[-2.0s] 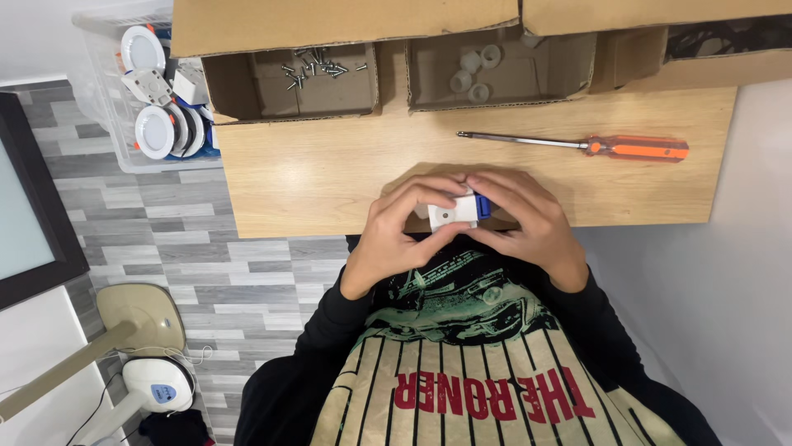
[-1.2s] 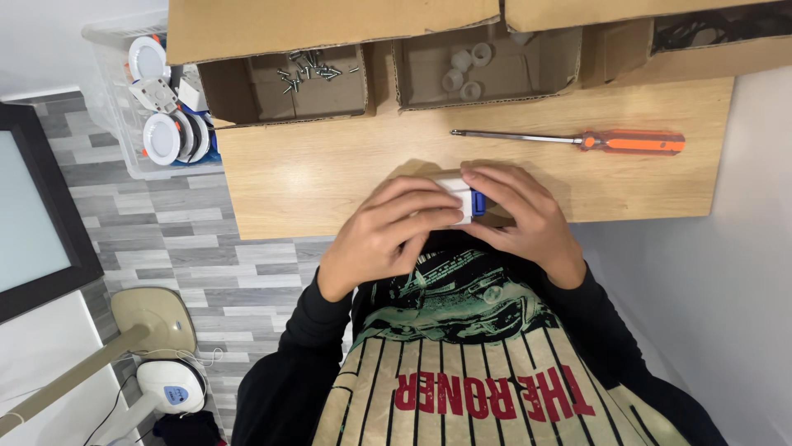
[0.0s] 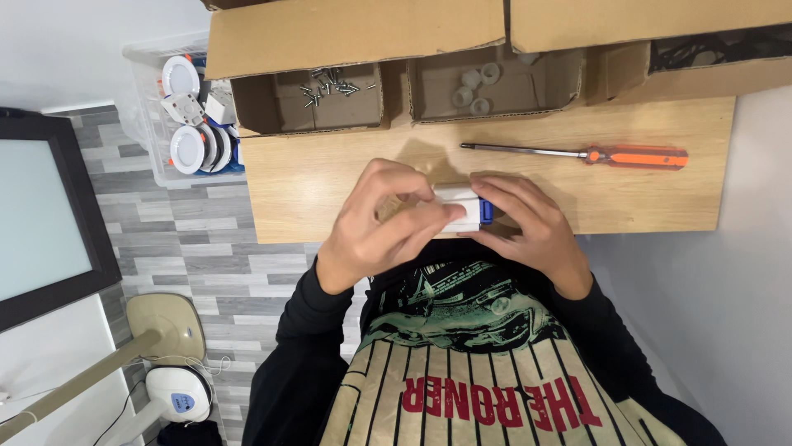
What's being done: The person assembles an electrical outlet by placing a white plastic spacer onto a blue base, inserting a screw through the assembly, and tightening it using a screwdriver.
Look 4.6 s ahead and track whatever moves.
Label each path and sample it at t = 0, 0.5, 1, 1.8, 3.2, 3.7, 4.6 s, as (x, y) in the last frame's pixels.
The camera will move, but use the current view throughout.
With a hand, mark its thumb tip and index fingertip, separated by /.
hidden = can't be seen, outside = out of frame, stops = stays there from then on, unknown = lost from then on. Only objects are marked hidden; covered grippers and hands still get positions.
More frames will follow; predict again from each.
white and blue electrical outlet: (463, 211) (462, 210) (464, 211) (438, 180) stops
orange-handled screwdriver: (584, 154) (584, 154) (584, 154) (592, 173) (583, 217) stops
round white plastic spacer: hidden (442, 132) (466, 58) hidden hidden hidden hidden
left hand: (453, 207)/(450, 213) (463, 137)/(452, 150) (459, 178)/(465, 171) (461, 200)/(457, 167) stops
right hand: (461, 225)/(472, 185) (464, 227)/(474, 185) (462, 237)/(476, 185) (626, 189)/(653, 176) (636, 228)/(628, 211) (612, 234)/(623, 224) (630, 210)/(625, 205)

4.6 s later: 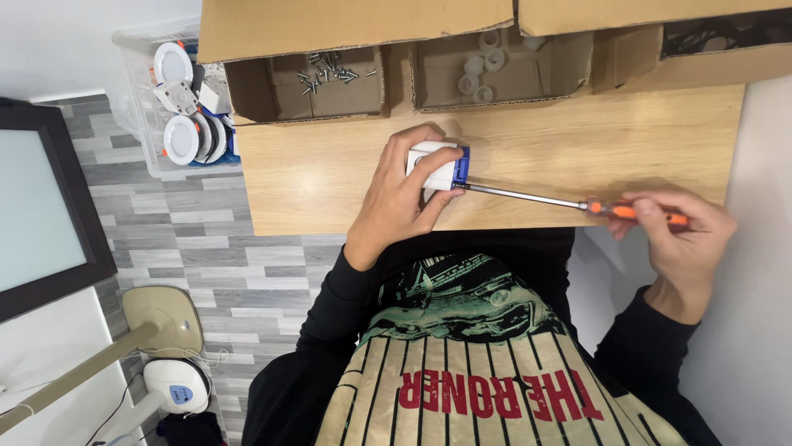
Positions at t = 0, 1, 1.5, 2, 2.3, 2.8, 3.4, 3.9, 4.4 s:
orange-handled screwdriver: (584, 206) (590, 200) (588, 203) (589, 205) (592, 204) (592, 207) (591, 211) (593, 203) (601, 211)
right hand: (635, 201)/(629, 195) (630, 224)/(652, 207) (627, 220)/(643, 199) (633, 205)/(634, 194) (624, 227)/(649, 208) (639, 219)/(648, 203) (647, 202)/(640, 202) (641, 232)/(648, 192) (642, 229)/(656, 216)

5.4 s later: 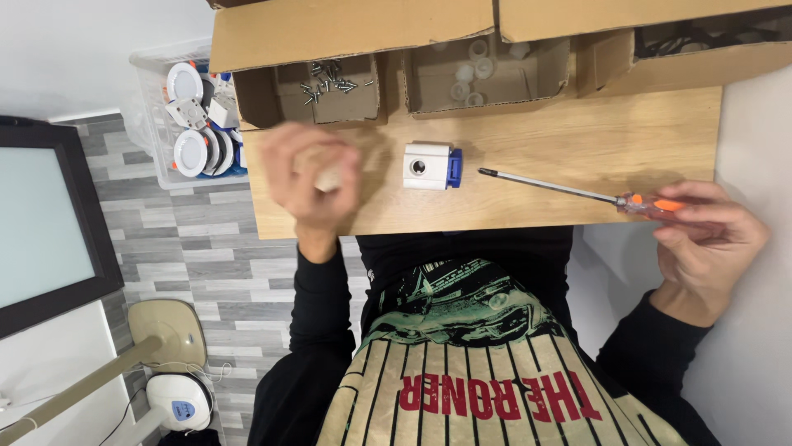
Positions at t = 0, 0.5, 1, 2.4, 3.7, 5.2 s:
orange-handled screwdriver: (616, 199) (619, 194) (594, 203) (578, 209) stops
left hand: (343, 145)/(344, 154) (460, 197)/(444, 154) (458, 199)/(450, 172) stops
right hand: (658, 233)/(682, 214) (695, 207)/(701, 197) (667, 210)/(671, 201) (642, 194)/(616, 201) (642, 197)/(618, 187) (646, 195)/(626, 187)

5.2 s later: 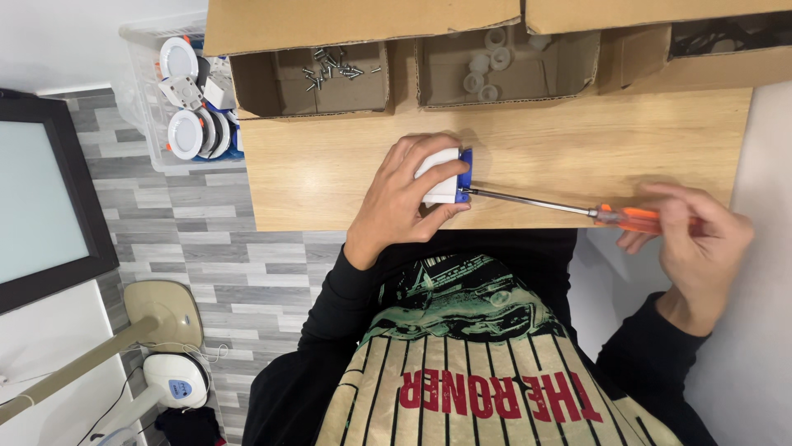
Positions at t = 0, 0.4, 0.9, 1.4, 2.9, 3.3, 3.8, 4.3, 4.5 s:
orange-handled screwdriver: (593, 213) (598, 203) (595, 204) (611, 209) (634, 196) (610, 202) (608, 199) (603, 203) (603, 206)
small metal screw: (463, 190) (463, 191) (461, 191) (466, 189) (285, 84) stops
left hand: (469, 202)/(465, 169) (462, 195)/(466, 169) (457, 190)/(462, 170) (471, 189)/(464, 170) (478, 194)/(468, 162) (470, 193)/(470, 168) (472, 191)/(478, 169) stops
right hand: (665, 199)/(643, 188) (637, 224)/(660, 205) (640, 214)/(658, 193) (655, 227)/(678, 226) (720, 208)/(719, 196) (696, 208)/(697, 197) (689, 202)/(687, 198) (661, 222)/(671, 202) (650, 229)/(671, 212)

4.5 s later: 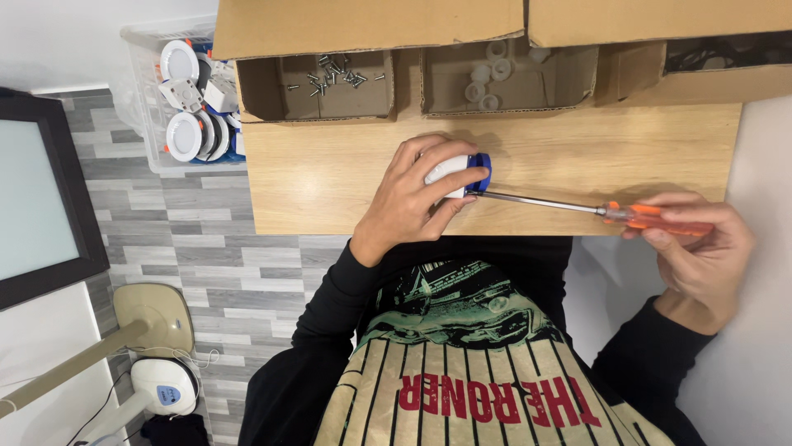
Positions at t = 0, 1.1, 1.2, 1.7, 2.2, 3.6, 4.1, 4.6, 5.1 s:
right hand: (647, 234)/(667, 218) (653, 209)/(641, 202) (648, 216)/(646, 204) (664, 202)/(636, 205) (638, 232)/(669, 217) (631, 229)/(666, 212) (647, 220)/(665, 207) (654, 212)/(649, 204) (652, 232)/(664, 225)

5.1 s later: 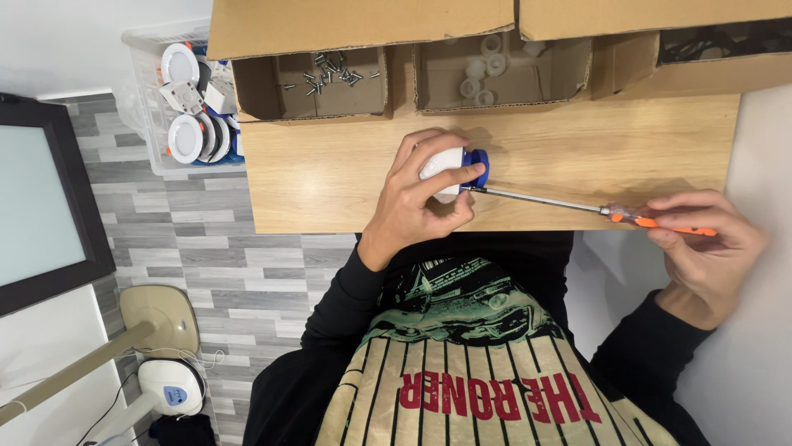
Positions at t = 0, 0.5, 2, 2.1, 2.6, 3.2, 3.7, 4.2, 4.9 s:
orange-handled screwdriver: (604, 211) (615, 213) (629, 199) (623, 202) (608, 205) (598, 208) stops
left hand: (464, 184)/(482, 169) (474, 192)/(475, 176) (475, 203)/(457, 168) (476, 205)/(459, 178) (469, 200)/(470, 181) (463, 197)/(475, 180) stops
right hand: (650, 228)/(663, 221) (662, 233)/(675, 226) (712, 215)/(713, 203) (707, 218)/(706, 203) (688, 212)/(689, 202) (667, 205)/(660, 207) (649, 231)/(645, 203) (632, 233)/(654, 225) (644, 232)/(676, 209)

